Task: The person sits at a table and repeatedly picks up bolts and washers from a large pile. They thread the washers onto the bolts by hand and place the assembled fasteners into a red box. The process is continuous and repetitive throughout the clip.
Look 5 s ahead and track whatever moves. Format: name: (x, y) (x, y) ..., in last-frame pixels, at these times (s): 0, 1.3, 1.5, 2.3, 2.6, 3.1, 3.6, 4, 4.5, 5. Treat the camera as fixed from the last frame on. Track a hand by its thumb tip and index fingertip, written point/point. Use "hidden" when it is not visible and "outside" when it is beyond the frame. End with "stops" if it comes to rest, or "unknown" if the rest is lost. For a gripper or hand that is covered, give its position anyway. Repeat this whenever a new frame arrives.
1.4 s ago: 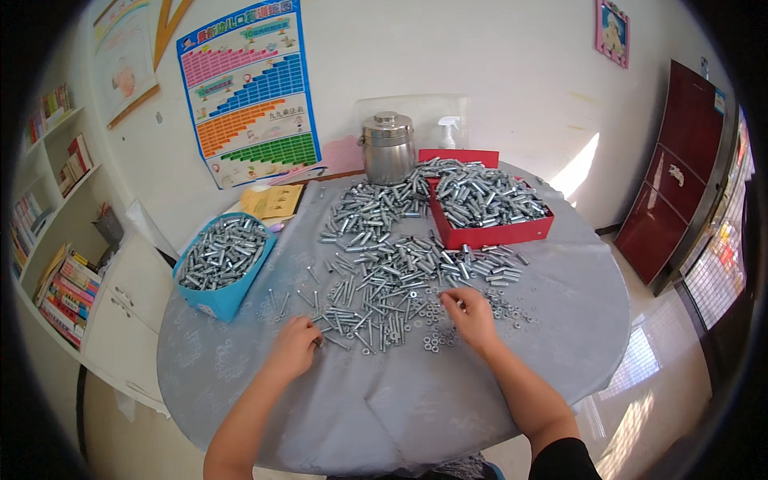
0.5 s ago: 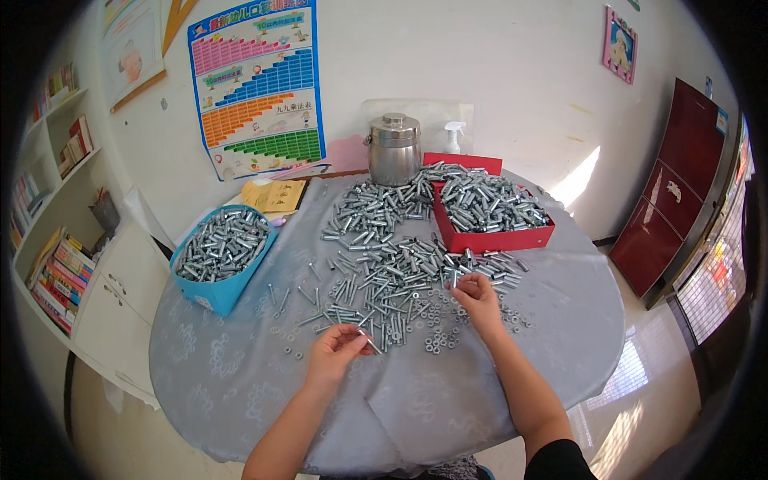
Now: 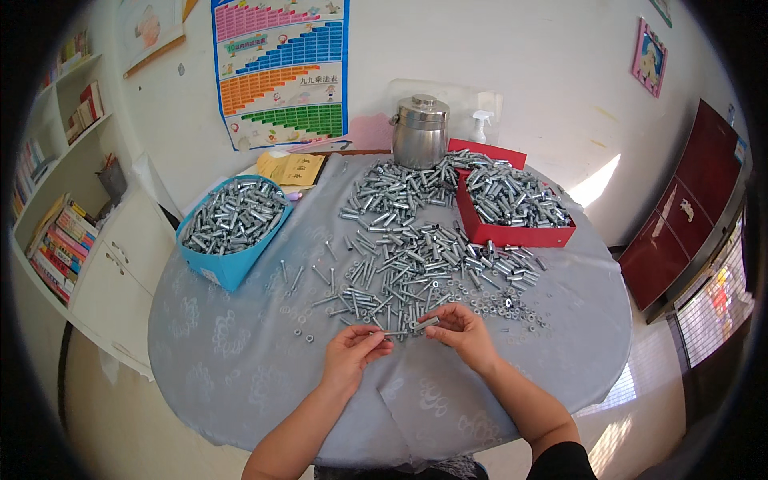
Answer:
silver bolt: (389, 334) (389, 330) (390, 331) (402, 340) stops
silver metal sleeve: (427, 323) (391, 330) (392, 331) (402, 340) stops
small spring washer: hidden hidden hidden hidden hidden hidden hidden (463, 306) (425, 331) (419, 337)
left hand: (377, 334)/(377, 330) (374, 333)/(380, 329) (377, 334)/(382, 331) (387, 341)/(391, 339) (387, 342)/(393, 340) (389, 344)/(398, 341) (388, 346)/(395, 340) (389, 346)/(394, 340) (396, 351)/(401, 344) (392, 348)/(400, 345)
right hand: (431, 330)/(434, 316) (430, 337)/(422, 328) (429, 337)/(424, 328) (422, 335)/(422, 336) (422, 337)/(420, 331) (423, 339)/(414, 332) (464, 304)/(466, 298) (466, 309)/(468, 303) (433, 334)/(428, 329) (429, 337)/(420, 333)

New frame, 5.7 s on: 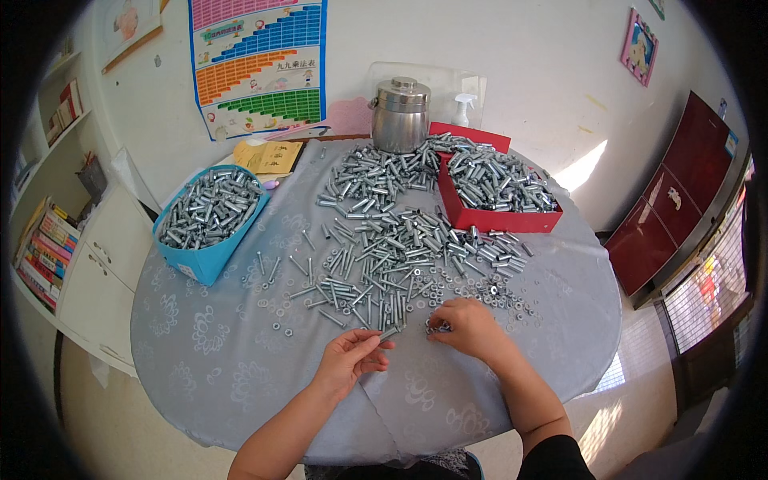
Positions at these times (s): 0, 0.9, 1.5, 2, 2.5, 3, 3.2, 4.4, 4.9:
silver bolt: (389, 334) (390, 332) (390, 336) (382, 326) (383, 323) (382, 322) (364, 309) hidden hidden
silver metal sleeve: (389, 334) (390, 332) (390, 336) (381, 326) (382, 323) (380, 323) (362, 310) hidden hidden
small hex nut: hidden (427, 331) (405, 330) (395, 323) (397, 318) (400, 321) hidden hidden hidden
left hand: (373, 339)/(380, 336) (373, 338)/(379, 335) (374, 340)/(381, 336) (364, 330)/(370, 327) (366, 327)/(372, 324) (363, 325)/(368, 322) (348, 316)/(353, 313) (309, 310)/(308, 307) (321, 314)/(317, 311)
right hand: (436, 337)/(436, 325) (437, 337)/(431, 326) (414, 335)/(410, 324) (415, 322)/(408, 327) (412, 322)/(402, 319) (413, 325)/(402, 330) (418, 317)/(407, 324) (455, 276)/(455, 274) (460, 278)/(467, 273)

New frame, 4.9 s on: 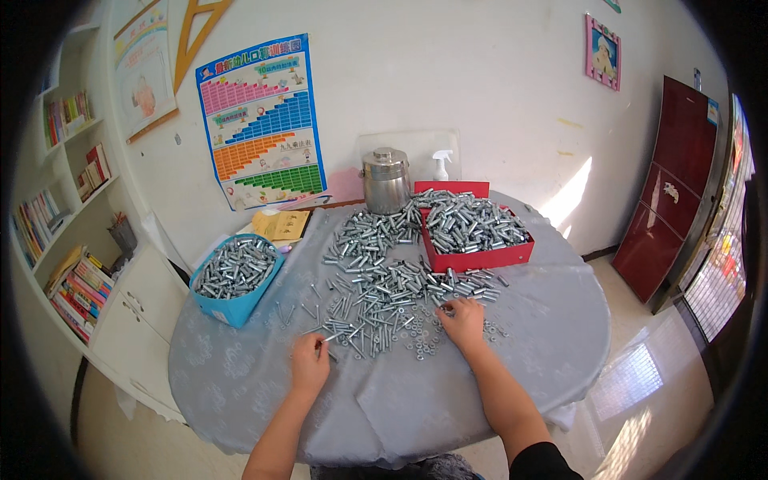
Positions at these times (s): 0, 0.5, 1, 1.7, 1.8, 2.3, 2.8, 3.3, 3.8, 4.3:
silver bolt: (329, 338) (352, 338) (355, 338) (356, 339) (357, 340) (367, 346) (371, 351) (376, 357) stops
silver metal sleeve: (442, 308) (453, 301) (481, 213) hidden hidden hidden hidden hidden hidden hidden
silver metal sleeve: hidden hidden hidden (452, 290) (451, 292) (396, 334) (390, 341) (381, 355) stops
left hand: (325, 344)/(323, 342) (349, 345)/(346, 343) (350, 345)/(346, 342) (348, 347)/(345, 344) (349, 347)/(346, 344) (355, 352)/(357, 348) (357, 353)/(360, 351) (363, 357)/(371, 359) stops
right hand: (443, 312)/(449, 307) (450, 307)/(456, 304) (479, 209)/(480, 212) (452, 293)/(454, 286) (451, 293)/(454, 286) (396, 338)/(398, 324) (393, 347)/(397, 335) (385, 359)/(387, 349) (433, 327)/(434, 320) (431, 338)/(434, 331)

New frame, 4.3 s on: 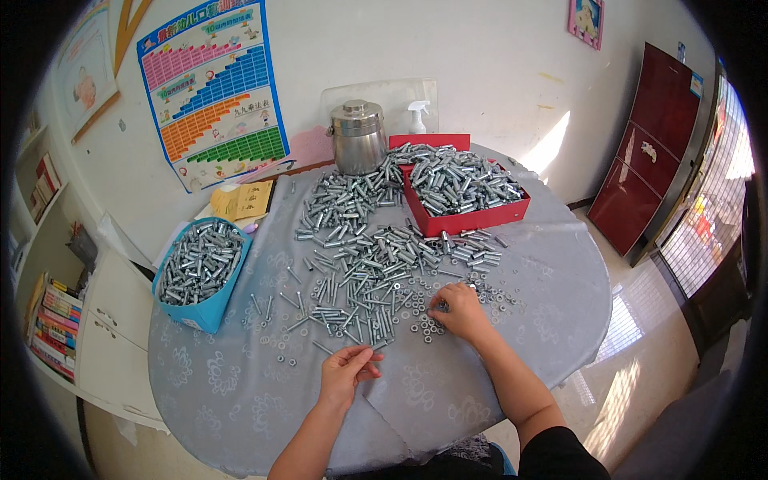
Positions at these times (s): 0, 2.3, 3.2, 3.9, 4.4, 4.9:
small hex nut: hidden (417, 330) (406, 320) (397, 331) (398, 347) (390, 338)
right hand: (433, 314)/(435, 305) (423, 330)/(422, 324) (409, 326)/(409, 323) (405, 337)/(405, 328) (400, 345)/(403, 342) (403, 332)/(397, 342)

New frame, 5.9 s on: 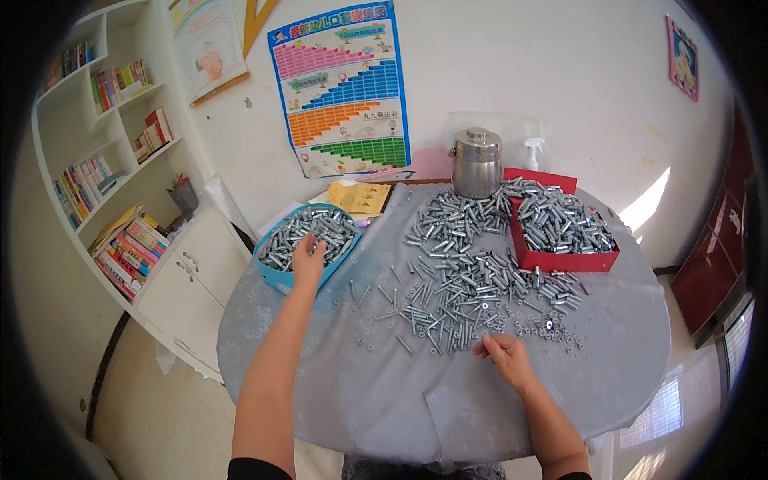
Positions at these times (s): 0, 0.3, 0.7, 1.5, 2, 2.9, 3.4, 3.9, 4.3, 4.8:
silver bolt: (404, 344) (404, 344) (410, 338) (441, 340) (449, 348) stops
silver metal sleeve: hidden hidden hidden (554, 305) (470, 346) (455, 350) stops
flat metal washer: hidden hidden hidden hidden hidden hidden hidden (486, 340) (471, 347) hidden
left hand: (330, 243)/(322, 235) (388, 324)/(393, 315) (405, 349)/(410, 346) (431, 336)/(432, 328) (435, 344)/(434, 339) (442, 355)/(445, 355) stops
right hand: (489, 338)/(481, 351) (490, 338)/(484, 348) (510, 324)/(509, 326) (553, 312)/(559, 305) (470, 355)/(471, 332) (485, 343)/(487, 327) (491, 341)/(493, 334) (487, 342)/(490, 335) (477, 345)/(476, 344) (493, 336)/(496, 321)

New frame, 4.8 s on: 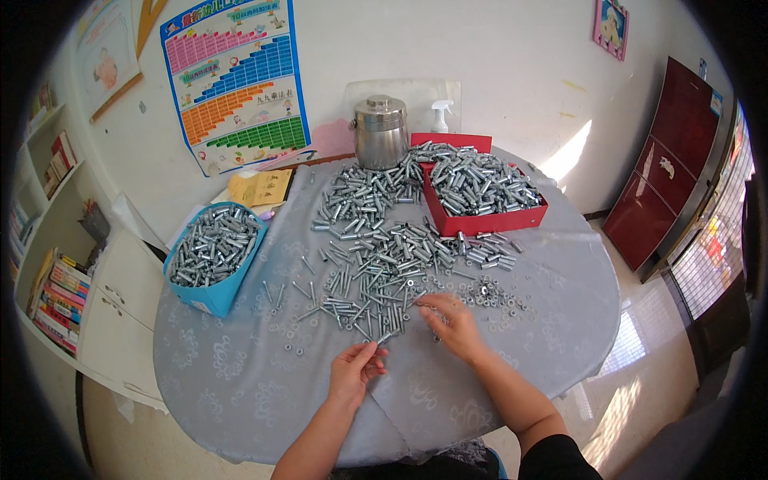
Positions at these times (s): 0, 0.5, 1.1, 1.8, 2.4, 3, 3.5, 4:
small hex nut: hidden hidden hidden hidden (426, 339) (408, 336) (406, 339) (404, 342)
right hand: (423, 316)/(422, 299) (401, 344)/(405, 309) (449, 327)/(449, 318) (413, 332)/(409, 330) (430, 345)/(428, 332) (414, 342)/(412, 331) (411, 338)/(411, 336) (408, 344)/(414, 344)

